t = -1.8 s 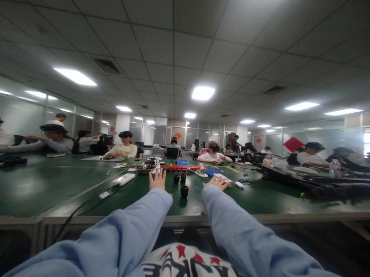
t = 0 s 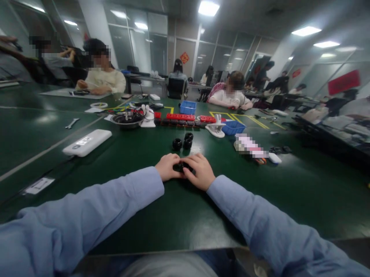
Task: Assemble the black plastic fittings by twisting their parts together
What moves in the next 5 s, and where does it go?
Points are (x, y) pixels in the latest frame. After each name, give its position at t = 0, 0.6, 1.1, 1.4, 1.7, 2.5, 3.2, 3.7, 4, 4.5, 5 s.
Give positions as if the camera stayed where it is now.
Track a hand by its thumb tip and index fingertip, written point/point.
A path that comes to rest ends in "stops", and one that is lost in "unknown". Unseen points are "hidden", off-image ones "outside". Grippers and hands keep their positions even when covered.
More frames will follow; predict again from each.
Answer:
right hand: (185, 169)/(180, 162) (189, 166)/(184, 174) (184, 170)/(184, 176) (188, 157)/(186, 154) (181, 162)/(184, 160) (187, 166)/(178, 161) (191, 163)/(181, 163) (193, 157)/(184, 157) (184, 162)/(189, 153) (182, 161)/(187, 159) (188, 164)/(181, 156)

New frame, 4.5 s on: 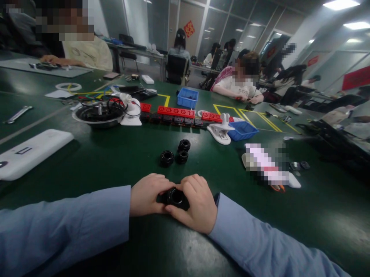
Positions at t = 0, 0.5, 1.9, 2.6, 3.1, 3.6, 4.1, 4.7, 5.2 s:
black plastic fitting: (175, 198) (172, 200) (173, 198) (171, 198) (167, 200) (171, 197) (173, 196) (170, 197) (169, 199)
right hand: (166, 207)/(176, 192) (176, 208)/(167, 191) (161, 218)/(175, 186) (172, 208)/(167, 188) (177, 211)/(163, 196) (179, 207)/(164, 204) (161, 211)/(174, 184) (166, 208)/(170, 185) (173, 209)/(164, 190)

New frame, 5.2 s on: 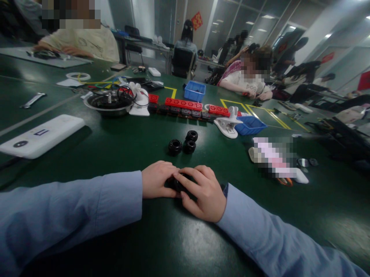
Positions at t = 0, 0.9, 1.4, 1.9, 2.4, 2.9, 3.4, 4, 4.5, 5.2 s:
right hand: (183, 192)/(174, 175) (188, 186)/(175, 186) (185, 198)/(185, 168) (172, 191)/(180, 173) (184, 193)/(174, 179) (185, 195)/(174, 189) (178, 193)/(176, 197) (185, 194)/(185, 177) (167, 191)/(185, 168) (178, 190)/(179, 178)

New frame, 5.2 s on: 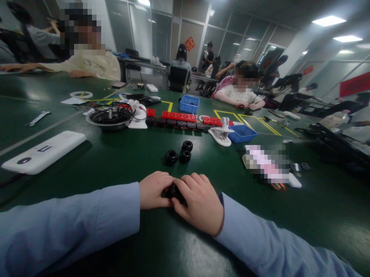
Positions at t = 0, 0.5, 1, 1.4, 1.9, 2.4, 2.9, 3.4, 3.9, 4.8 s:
right hand: (174, 199)/(175, 187) (181, 200)/(169, 190) (173, 196)/(171, 195) (177, 195)/(167, 186) (171, 192)/(178, 178) (172, 196)/(174, 181) (181, 202)/(166, 191) (175, 198)/(176, 207) (183, 197)/(172, 190) (175, 195)/(175, 184)

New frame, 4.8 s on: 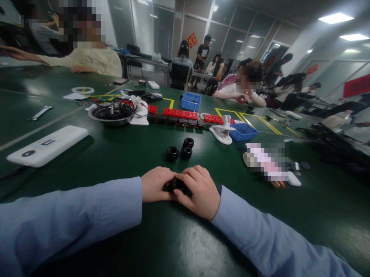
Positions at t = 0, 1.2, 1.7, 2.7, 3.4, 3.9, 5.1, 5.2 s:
right hand: (176, 189)/(176, 179) (179, 188)/(174, 193) (180, 192)/(173, 196) (173, 191)/(176, 179) (182, 196)/(171, 185) (180, 188)/(173, 192) (171, 191)/(178, 173) (170, 191)/(179, 175)

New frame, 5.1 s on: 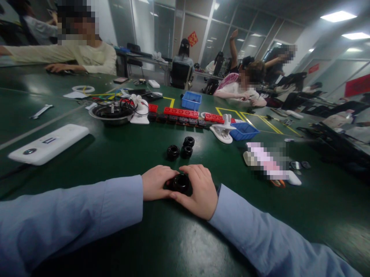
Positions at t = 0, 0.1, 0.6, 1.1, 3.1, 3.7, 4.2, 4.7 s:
right hand: (171, 189)/(179, 171) (170, 189)/(179, 174) (178, 191)/(174, 179) (183, 195)/(173, 189) (205, 193)/(195, 183) (178, 190)/(180, 177) (183, 191)/(175, 176) (182, 184)/(173, 187)

